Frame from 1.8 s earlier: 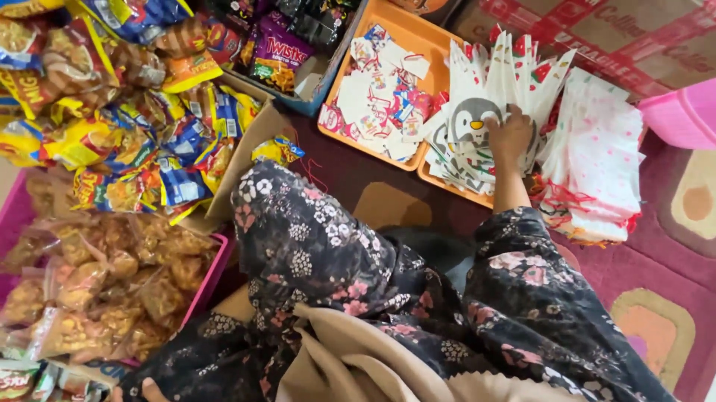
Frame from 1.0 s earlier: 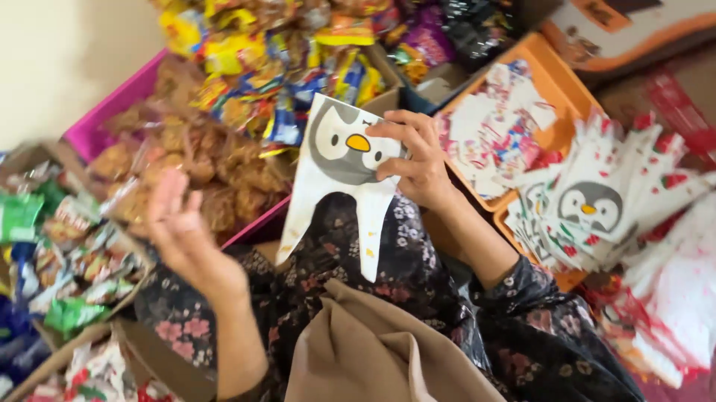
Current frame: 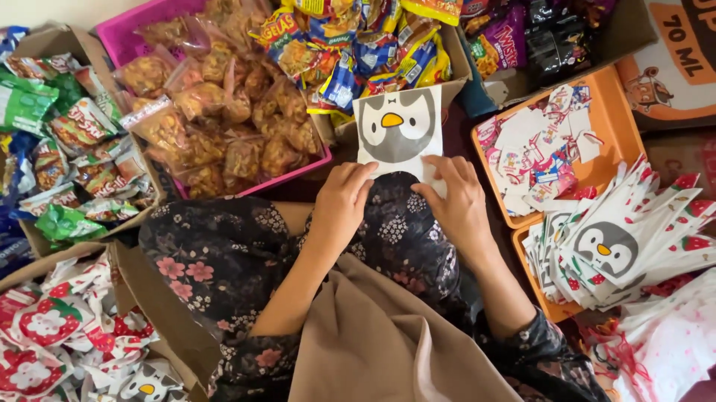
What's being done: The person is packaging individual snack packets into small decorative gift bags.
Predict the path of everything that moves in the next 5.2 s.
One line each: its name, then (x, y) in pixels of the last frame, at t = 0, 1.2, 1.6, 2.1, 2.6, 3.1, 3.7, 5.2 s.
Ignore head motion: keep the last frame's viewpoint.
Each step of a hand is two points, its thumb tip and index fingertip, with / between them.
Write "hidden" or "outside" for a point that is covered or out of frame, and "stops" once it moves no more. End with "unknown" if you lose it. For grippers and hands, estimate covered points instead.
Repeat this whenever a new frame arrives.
white penguin gift bag: (397, 132) (298, 177) (289, 169) (291, 168) (296, 196) (303, 211) (308, 208) (232, 164)
left hand: (371, 179)/(377, 165) (288, 219)/(296, 193) (284, 202)/(286, 201) (309, 199)/(288, 203) (278, 212)/(278, 201) (244, 208)/(244, 194) (292, 216)/(292, 217) (212, 205)/(205, 181)
right hand: (413, 185)/(425, 162) (312, 190)/(316, 196) (324, 207)/(309, 193) (325, 193)/(316, 191) (334, 187)/(306, 182) (333, 187)/(331, 171) (330, 192)/(324, 187) (297, 154)/(305, 141)

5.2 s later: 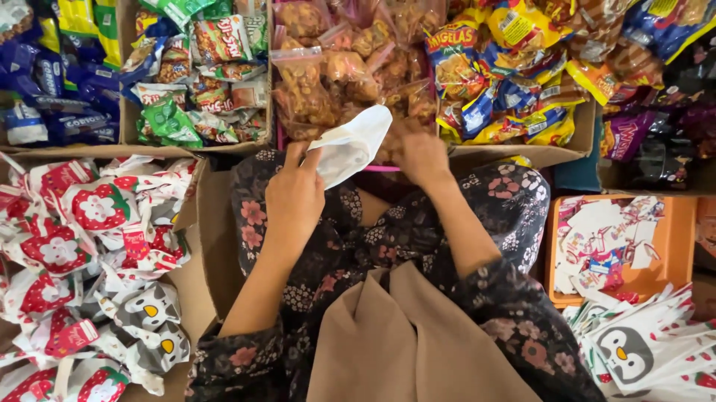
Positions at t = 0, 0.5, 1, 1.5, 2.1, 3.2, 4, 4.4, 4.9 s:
white penguin gift bag: (349, 147) (394, 161) (330, 188) (289, 206) (203, 216) (273, 190) (256, 211) (298, 179) (273, 262)
clear pouch of fried snacks: (396, 143) (376, 190) (328, 206) (276, 223) (195, 230) hidden hidden hidden hidden
green and white snack packet: hidden hidden hidden hidden (218, 127) (266, 225) (258, 222) hidden hidden
left hand: (312, 179)/(317, 153) (352, 208)/(357, 182) (309, 235)/(315, 202) (263, 241)/(266, 214) (188, 245)/(176, 218) (258, 244)/(246, 200) (240, 220)/(228, 188) (280, 224)/(270, 190) (268, 233)/(266, 205)
right hand: (391, 155)/(402, 145) (380, 197)/(390, 186) (325, 213)/(324, 214) (280, 253)/(269, 241) (247, 144)/(227, 136) (283, 218)/(267, 206) (275, 200)/(263, 202) (282, 218)/(282, 214) (275, 224)/(270, 215)

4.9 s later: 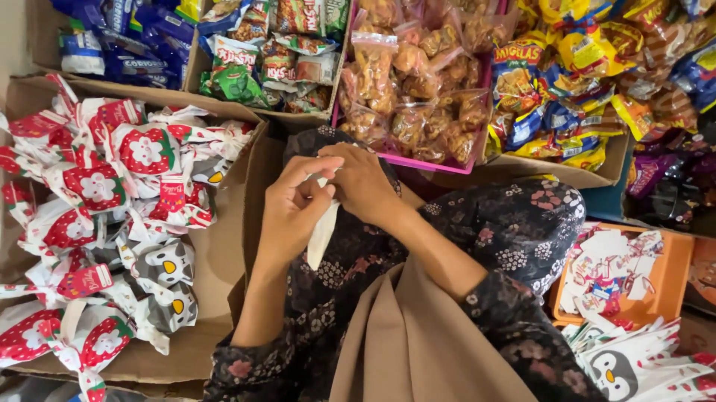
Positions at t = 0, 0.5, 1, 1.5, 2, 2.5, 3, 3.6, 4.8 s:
white penguin gift bag: (323, 221) (272, 195) outside outside (184, 18) (412, 153) (555, 238) (539, 256) (560, 269)
blue snack packet: hidden hidden hidden (106, 46) (127, 84) (436, 177) (602, 248) (551, 269) hidden
left hand: (333, 188)/(338, 160) (246, 176)/(242, 148) (97, 72)/(70, 11) (135, 61)/(87, 21) (101, 81)/(102, 45) (424, 179)/(423, 168) (529, 231)/(558, 217) (527, 244)/(545, 237) (533, 273)/(582, 233)
right hand: (326, 189)/(323, 179) (300, 183)/(304, 168) (148, 10)/outside (148, 9)/outside (228, 42)/outside (440, 195)/(444, 174) (603, 254)/(606, 240) (561, 277)/(562, 258) (557, 295)/(596, 251)

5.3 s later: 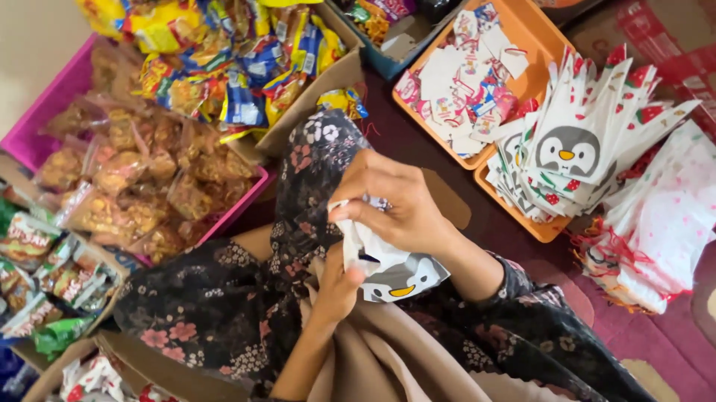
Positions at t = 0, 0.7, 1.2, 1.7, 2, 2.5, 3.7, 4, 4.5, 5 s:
white penguin gift bag: (392, 268) (371, 246) (356, 235) (347, 230) (342, 228) (346, 224) (352, 211) (359, 233) (364, 217) (364, 197)
small gift tag with red string: hidden (451, 120) (427, 104) (395, 133) (373, 154) (329, 193) (336, 201) (338, 203) (332, 176) (334, 159)
left hand: (355, 270)/(370, 270) (380, 216)/(353, 249) (349, 208)/(342, 207) (340, 211)/(319, 192) (347, 232)/(342, 210) (349, 227)/(344, 201) (343, 217)/(326, 191) (339, 215)/(332, 204) (344, 219)/(350, 211) (339, 286)/(345, 227)
right hand: (332, 217)/(331, 208) (447, 134)/(452, 112) (446, 99)/(440, 91) (335, 215)/(318, 176) (336, 220)/(327, 198) (341, 227)/(343, 197) (341, 188)/(349, 180) (363, 207)/(350, 231) (356, 192)/(354, 205) (371, 133)/(367, 129)

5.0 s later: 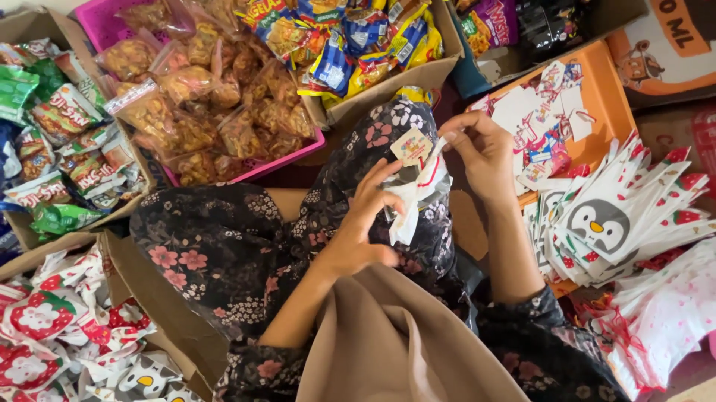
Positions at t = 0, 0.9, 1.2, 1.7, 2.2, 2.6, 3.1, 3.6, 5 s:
white penguin gift bag: (423, 192) (78, 393) outside outside stops
white penguin gift bag: (597, 224) (597, 224) (597, 224) (597, 224) (597, 224) (597, 224) (616, 187) (611, 187) (424, 152)
left hand: (395, 272)/(404, 215) outside outside outside (197, 198)/(146, 188) (186, 194)/(142, 188) unknown
right hand: (447, 132)/(445, 127) (405, 113)/(401, 113) (407, 104)/(406, 105) (409, 104)/(407, 106) (417, 84)/(417, 82) (556, 119)/(553, 110) (613, 185)/(643, 186) (615, 173)/(642, 174) (445, 186)/(439, 182)

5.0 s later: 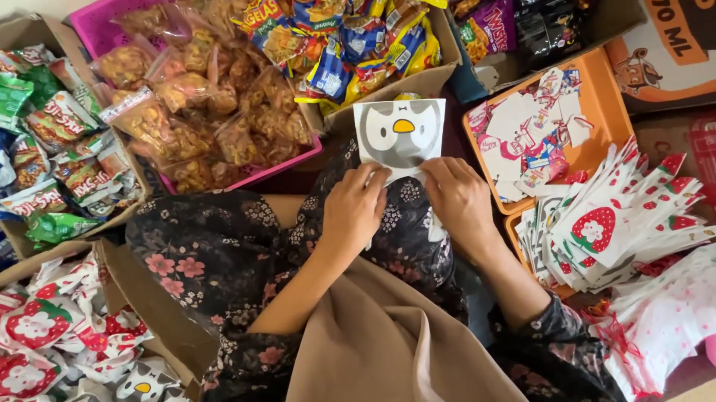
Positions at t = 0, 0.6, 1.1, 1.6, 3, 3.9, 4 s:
white penguin gift bag: (401, 132) (352, 138) (316, 144) (288, 178) (280, 191) (249, 162) (249, 159)
clear pouch of fried snacks: hidden hidden hidden hidden (268, 136) (294, 104) (294, 92)
left hand: (379, 189)/(387, 172) (350, 185)/(348, 175) (307, 180)/(302, 167) (250, 181)/(269, 168) (277, 205)/(279, 183) (233, 196)/(225, 167) (229, 194)/(225, 165)
right hand: (428, 172)/(421, 168) (389, 156)/(383, 168) (360, 155)/(357, 158) (349, 171)/(325, 170) (282, 176)/(293, 176) (294, 123)/(294, 111) (302, 105)/(299, 80)

